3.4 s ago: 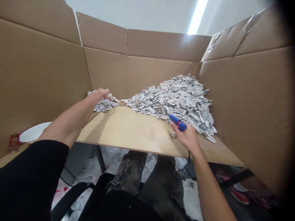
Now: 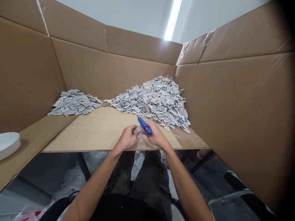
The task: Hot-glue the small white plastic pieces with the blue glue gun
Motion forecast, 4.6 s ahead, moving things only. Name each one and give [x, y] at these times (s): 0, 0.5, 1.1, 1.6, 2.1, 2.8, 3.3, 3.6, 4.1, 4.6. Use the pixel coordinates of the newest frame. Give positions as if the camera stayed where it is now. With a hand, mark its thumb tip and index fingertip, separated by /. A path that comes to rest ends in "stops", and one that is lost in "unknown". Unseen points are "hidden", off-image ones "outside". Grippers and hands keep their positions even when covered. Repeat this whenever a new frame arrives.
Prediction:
blue glue gun: [145, 126] [133, 131] [148, 122] [144, 124] [141, 125] [142, 124] [140, 128] [139, 128] [136, 131] [149, 122]
small white plastic piece: [137, 130] [119, 125] [135, 131] [135, 132] [134, 132] [133, 130] [127, 128] [126, 128] [126, 128] [133, 129]
left hand: [140, 131]/[140, 129] [123, 123]/[118, 125] [138, 130]/[137, 130] [138, 133]/[137, 129] [139, 134]/[137, 130] [139, 130]/[135, 131] [132, 131]/[129, 126] [133, 131]/[131, 126] [132, 130]/[130, 125] [136, 129]/[134, 129]
right hand: [142, 131]/[143, 129] [135, 141]/[133, 137] [142, 129]/[144, 126] [141, 130]/[142, 128] [138, 133]/[141, 129] [137, 129]/[139, 128] [136, 130]/[139, 134] [135, 130]/[136, 134] [131, 135]/[134, 135] [143, 125]/[148, 129]

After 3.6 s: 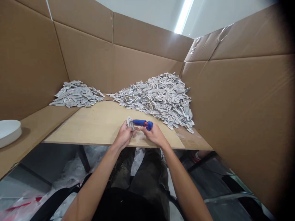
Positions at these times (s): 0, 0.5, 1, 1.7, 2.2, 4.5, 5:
blue glue gun: [143, 124] [139, 127] [154, 119] [149, 123] [150, 123] [170, 116] [170, 117]
small white plastic piece: [130, 123] [130, 123] [137, 124] [137, 128] [136, 127] hidden hidden
left hand: [136, 127]/[134, 121] [135, 125]/[133, 120] [140, 125]/[138, 125] [139, 124]/[138, 127] [138, 125]/[138, 127] [105, 104]/[105, 103] unknown
right hand: [139, 126]/[140, 130] [135, 131]/[137, 131] [148, 121]/[153, 126] [145, 127]/[152, 131] [145, 126]/[151, 132] [163, 117]/[167, 122] [164, 117]/[168, 122]

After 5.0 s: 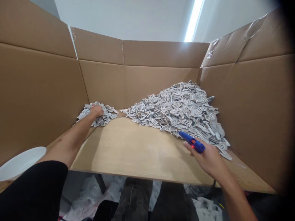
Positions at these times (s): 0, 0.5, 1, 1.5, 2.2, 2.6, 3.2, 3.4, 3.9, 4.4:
blue glue gun: [192, 142] [194, 143] [182, 148] [193, 140] [194, 141] [200, 142] [196, 141] [196, 141] [180, 143] [177, 143]
right hand: [184, 142]/[190, 147] [186, 143]/[192, 149] [184, 156]/[181, 152] [190, 145]/[192, 139] [189, 142]/[190, 139] [194, 143]/[196, 140] [192, 142]/[193, 141] [193, 142]/[193, 141] [180, 149]/[178, 146] [178, 151]/[176, 147]

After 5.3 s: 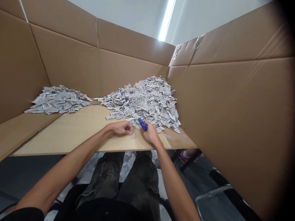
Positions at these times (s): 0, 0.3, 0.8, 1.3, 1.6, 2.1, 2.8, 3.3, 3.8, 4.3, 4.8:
blue glue gun: [143, 124] [142, 124] [143, 123] [143, 121] [145, 120] [151, 119] [149, 119] [152, 118] [147, 120] [149, 119] [147, 121]
small white plastic piece: hidden hidden [137, 128] [136, 125] [138, 123] [133, 120] [134, 121] [140, 121] [139, 123] [138, 122] [134, 120]
left hand: [133, 136]/[131, 135] [134, 134]/[131, 133] [137, 125]/[134, 127] [138, 123]/[134, 125] [139, 125]/[136, 125] [138, 121]/[134, 122] [138, 121]/[136, 120] [144, 127]/[142, 119] [145, 124]/[143, 121] [145, 127]/[139, 122] [138, 118]/[137, 117]
right hand: [143, 129]/[142, 128] [142, 130]/[142, 128] [139, 129]/[139, 126] [136, 126]/[140, 125] [141, 124]/[142, 123] [144, 120]/[145, 120] [143, 121]/[145, 121] [146, 119]/[147, 120] [143, 121]/[145, 124] [145, 120]/[148, 122] [142, 122]/[143, 127]

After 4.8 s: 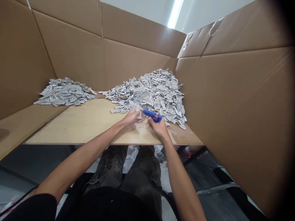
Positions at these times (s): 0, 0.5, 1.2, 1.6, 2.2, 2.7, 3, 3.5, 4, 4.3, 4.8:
blue glue gun: [153, 115] [153, 115] [154, 114] [152, 115] [144, 116] [154, 115] [153, 115] [152, 115] [151, 115] [147, 117] [170, 108]
small white plastic piece: [139, 114] [139, 114] [138, 113] [139, 113] [137, 111] [137, 112] [138, 113] [139, 114] [139, 114] [138, 114] [120, 109]
left hand: [143, 112]/[142, 111] [144, 116]/[143, 111] [143, 111]/[142, 110] [143, 118]/[143, 110] [145, 115]/[140, 109] [141, 112]/[138, 113] [141, 113]/[139, 114] [141, 114]/[140, 114] [140, 114]/[141, 114] [140, 114]/[139, 115] [123, 106]/[122, 108]
right hand: [148, 116]/[148, 121] [147, 116]/[149, 122] [149, 114]/[150, 122] [146, 116]/[149, 123] [140, 119]/[142, 121] [147, 115]/[153, 120] [147, 116]/[151, 122] [146, 118]/[150, 124] [145, 118]/[149, 124] [140, 120]/[147, 123] [162, 107]/[162, 114]

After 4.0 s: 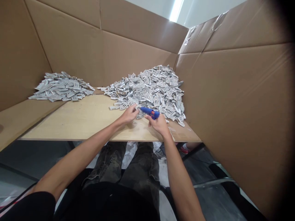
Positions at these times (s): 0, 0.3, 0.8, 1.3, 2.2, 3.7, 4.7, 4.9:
blue glue gun: [150, 112] [146, 114] [170, 105] [166, 107] [138, 119] [155, 109] [150, 111] [149, 111]
small white plastic piece: [138, 111] [137, 111] [119, 105] [88, 87] hidden hidden hidden hidden
small white plastic piece: hidden hidden hidden hidden hidden [142, 114] [135, 109] [136, 109]
left hand: [139, 110]/[140, 111] [139, 111]/[138, 111] [121, 103]/[120, 105] [94, 89]/[91, 86] [121, 108]/[118, 105] [146, 120]/[145, 116] [138, 107]/[135, 107] [141, 108]/[138, 107]
right hand: [144, 115]/[148, 121] [139, 117]/[146, 120] [161, 104]/[161, 111] [159, 105]/[159, 113] [138, 125]/[138, 121] [148, 114]/[151, 113] [144, 113]/[148, 118] [143, 113]/[148, 120]

